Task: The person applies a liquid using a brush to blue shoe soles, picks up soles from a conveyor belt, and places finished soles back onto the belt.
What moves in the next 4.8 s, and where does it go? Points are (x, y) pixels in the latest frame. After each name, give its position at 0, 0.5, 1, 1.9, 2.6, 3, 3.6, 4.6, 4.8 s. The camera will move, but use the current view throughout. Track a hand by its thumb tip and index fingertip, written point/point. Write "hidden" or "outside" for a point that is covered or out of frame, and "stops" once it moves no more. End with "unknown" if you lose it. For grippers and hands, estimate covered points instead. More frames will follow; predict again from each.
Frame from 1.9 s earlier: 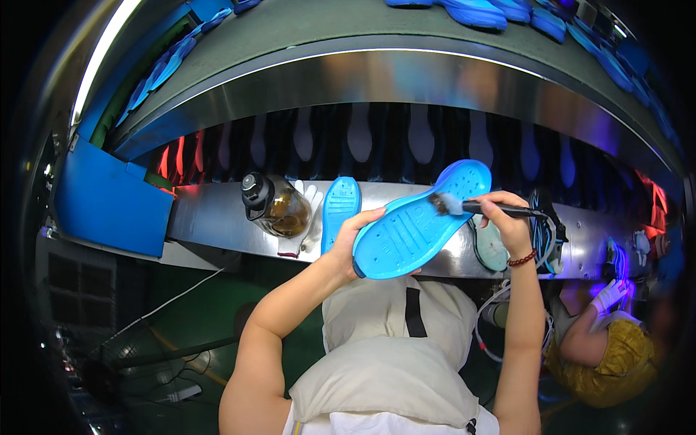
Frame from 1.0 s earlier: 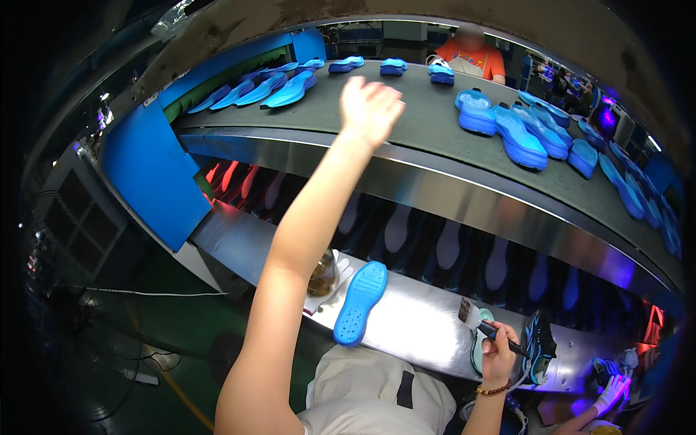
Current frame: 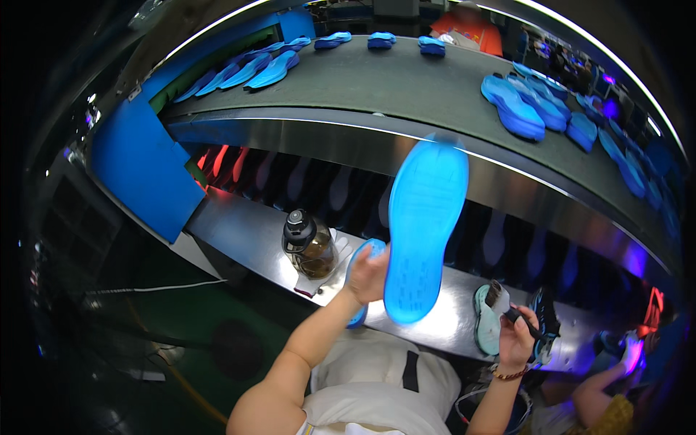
black-handled glue brush: (515, 314) (472, 280) (459, 334) (468, 349) (466, 324) (460, 341) (470, 341) (439, 346) (455, 341)
blue shoe sole: (422, 228) (434, 309) (420, 299) (411, 258) (423, 248) (471, 278) (441, 314) (413, 290) (406, 293)
left hand: (381, 248)/(427, 240) (400, 278)/(450, 292) (381, 266)/(436, 281) (362, 237)/(430, 241) (372, 225)/(436, 228) (425, 282)/(448, 285) (424, 299)/(431, 304) (377, 249)/(429, 259) (370, 245)/(425, 254)
right hand: (515, 322)/(518, 306) (469, 280)/(468, 271) (450, 334)/(448, 322) (448, 348)/(449, 335) (468, 333)/(465, 319) (448, 356)/(445, 341) (465, 350)/(459, 342) (432, 344)/(432, 337) (446, 338)/(446, 328)

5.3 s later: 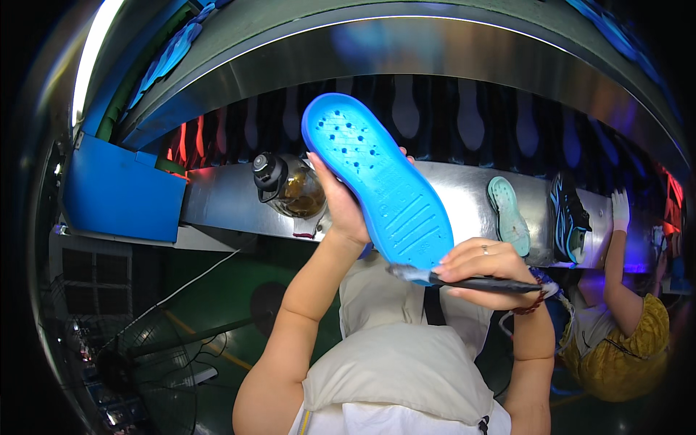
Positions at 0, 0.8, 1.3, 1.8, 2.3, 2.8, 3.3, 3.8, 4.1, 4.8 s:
black-handled glue brush: (462, 281) (452, 277) (458, 297) (486, 275) (491, 226) (495, 262) (508, 206) (523, 210) (515, 221) (440, 244)
blue shoe sole: (381, 187) (425, 140) (443, 146) (452, 240) (446, 206) (424, 161) (198, 30) stops
blue shoe sole: hidden hidden hidden hidden hidden outside outside (343, 15) (364, 148) (414, 196)
left hand: (310, 155)/(384, 133) (363, 176)/(410, 157) (382, 150)/(433, 151) (443, 210)/(450, 218) (412, 185)/(437, 193) (341, 163)/(380, 150) outside (300, 34)/(299, 26) (323, 173)/(385, 157) (379, 184)/(431, 182)
right hand: (457, 285)/(452, 273) (453, 282)/(449, 264) (458, 298)/(450, 286) (486, 283)/(475, 276) (482, 231)/(476, 218) (502, 264)/(492, 247) (516, 206)/(508, 196) (524, 217)/(525, 200) (519, 228)/(517, 209) (435, 240)/(434, 230)

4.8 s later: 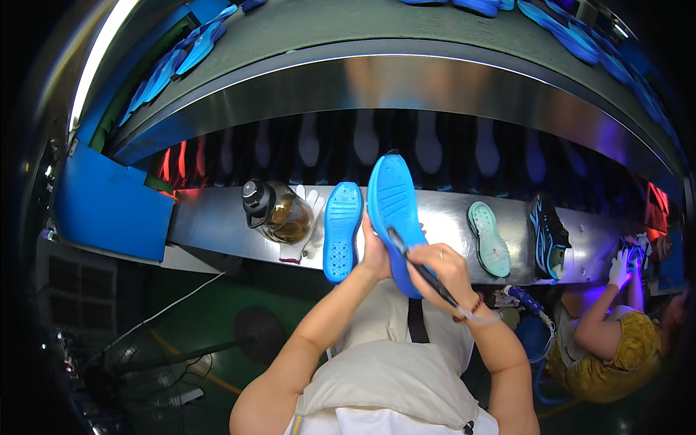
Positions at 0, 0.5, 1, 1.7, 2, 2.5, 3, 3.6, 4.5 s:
black-handled glue brush: (422, 269) (444, 269) (464, 291) (449, 291) (458, 301) (475, 287) (461, 272) (439, 265) (448, 280)
blue shoe sole: (397, 223) (407, 236) (378, 199) (430, 178) (449, 233) (425, 255) (387, 230) (396, 233) (403, 179)
left hand: (363, 212)/(412, 210) (359, 211)/(418, 209) (320, 193)/(404, 180) (374, 210)/(416, 198) (409, 222)/(432, 231) (399, 226)/(414, 239) (343, 189)/(405, 192) (338, 193)/(411, 188) (354, 203)/(401, 186)
right hand: (417, 265)/(416, 256) (436, 270)/(431, 256) (444, 295)/(440, 282) (448, 303)/(442, 285) (452, 309)/(444, 299) (469, 295)/(460, 286) (462, 279)/(459, 263) (434, 276)/(429, 259) (445, 284)/(444, 269)

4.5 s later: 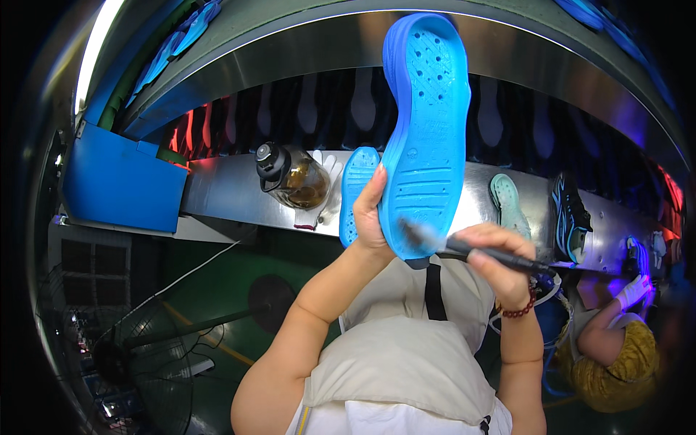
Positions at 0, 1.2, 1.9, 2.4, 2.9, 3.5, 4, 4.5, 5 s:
black-handled glue brush: (470, 250) (486, 277) (483, 236) (492, 255) (512, 218) (522, 218) (509, 215) (467, 193) (484, 214)
blue shoe sole: (425, 139) (452, 232) (446, 203) (432, 180) (220, 9) stops
blue shoe sole: hidden hidden hidden outside outside outside (384, 178) (449, 204) (452, 213)
left hand: (372, 163)/(422, 149) (447, 207)/(447, 215) (410, 185)/(437, 191) (362, 183)/(395, 179) (220, 11)/outside outside (355, 172)/(397, 168) (407, 181)/(458, 188) (397, 180)/(463, 188)
right hand: (467, 254)/(466, 238) (480, 278)/(470, 271) (482, 243)/(475, 226) (500, 251)/(493, 238) (519, 219)/(510, 209) (516, 226)/(519, 208) (512, 222)/(508, 205) (462, 195)/(461, 184) (477, 222)/(474, 207)

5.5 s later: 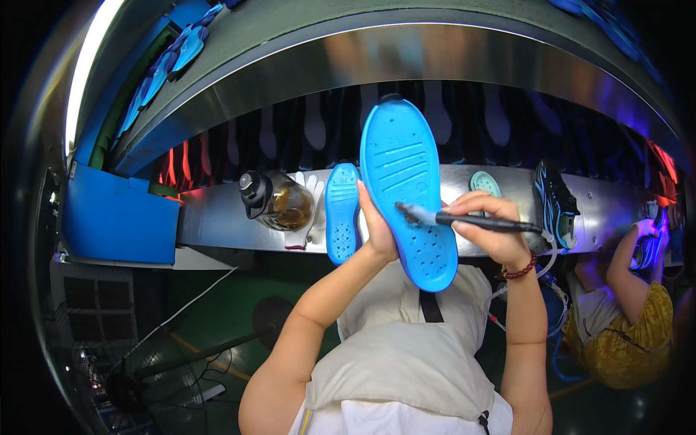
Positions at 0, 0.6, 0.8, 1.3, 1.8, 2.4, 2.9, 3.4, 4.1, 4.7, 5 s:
black-handled glue brush: (462, 220) (461, 249) (468, 234) (452, 266) (481, 250) (483, 242) (469, 241) (456, 282) (446, 264) (463, 253) (482, 260)
blue shoe sole: (408, 194) (370, 159) (376, 159) (449, 176) (434, 230) (393, 197) (409, 209) (377, 177) (422, 125) (457, 193) (458, 225)
left hand: (352, 182)/(423, 175) (308, 164)/(385, 136) (318, 157)/(391, 131) (401, 191)/(434, 190) (414, 208)/(430, 217) (347, 164)/(399, 164) (359, 175)/(425, 173) (318, 151)/(392, 128) (356, 164)/(410, 147) (412, 169)/(443, 181) (439, 202)/(446, 212)
right hand: (455, 244)/(450, 227) (457, 258)/(453, 243) (470, 248)/(465, 232) (451, 277)/(442, 265) (475, 266)/(464, 258) (477, 251)/(472, 235) (453, 250)/(450, 236) (458, 282)/(453, 267) (446, 262)/(442, 246) (454, 278)/(446, 262) (477, 275)/(467, 263)

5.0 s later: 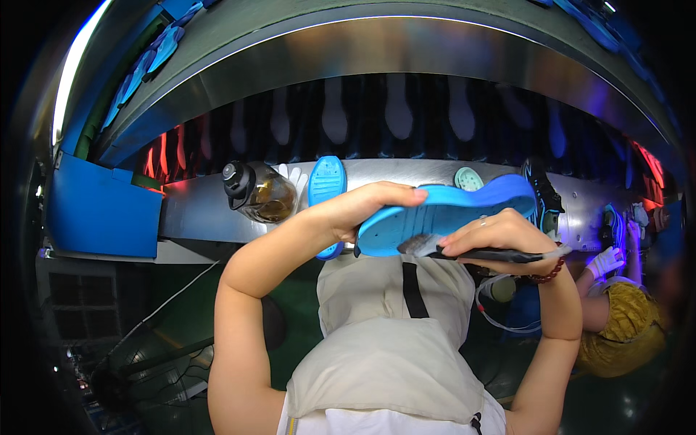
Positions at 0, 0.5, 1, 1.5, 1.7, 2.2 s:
black-handled glue brush: (470, 252) (519, 167) (501, 198) (490, 223) (489, 227) (488, 217)
blue shoe sole: (446, 217) (437, 194) (209, 9) hidden hidden hidden
left hand: (428, 193)/(433, 205) (402, 180)/(428, 190) (177, 60)/(213, 22) outside outside (577, 60)/(591, 31)
right hand: (465, 267)/(454, 255) (506, 171)/(502, 164) (511, 195)/(503, 193) (498, 221)/(494, 219) (496, 226)/(490, 222) (496, 213)/(492, 212)

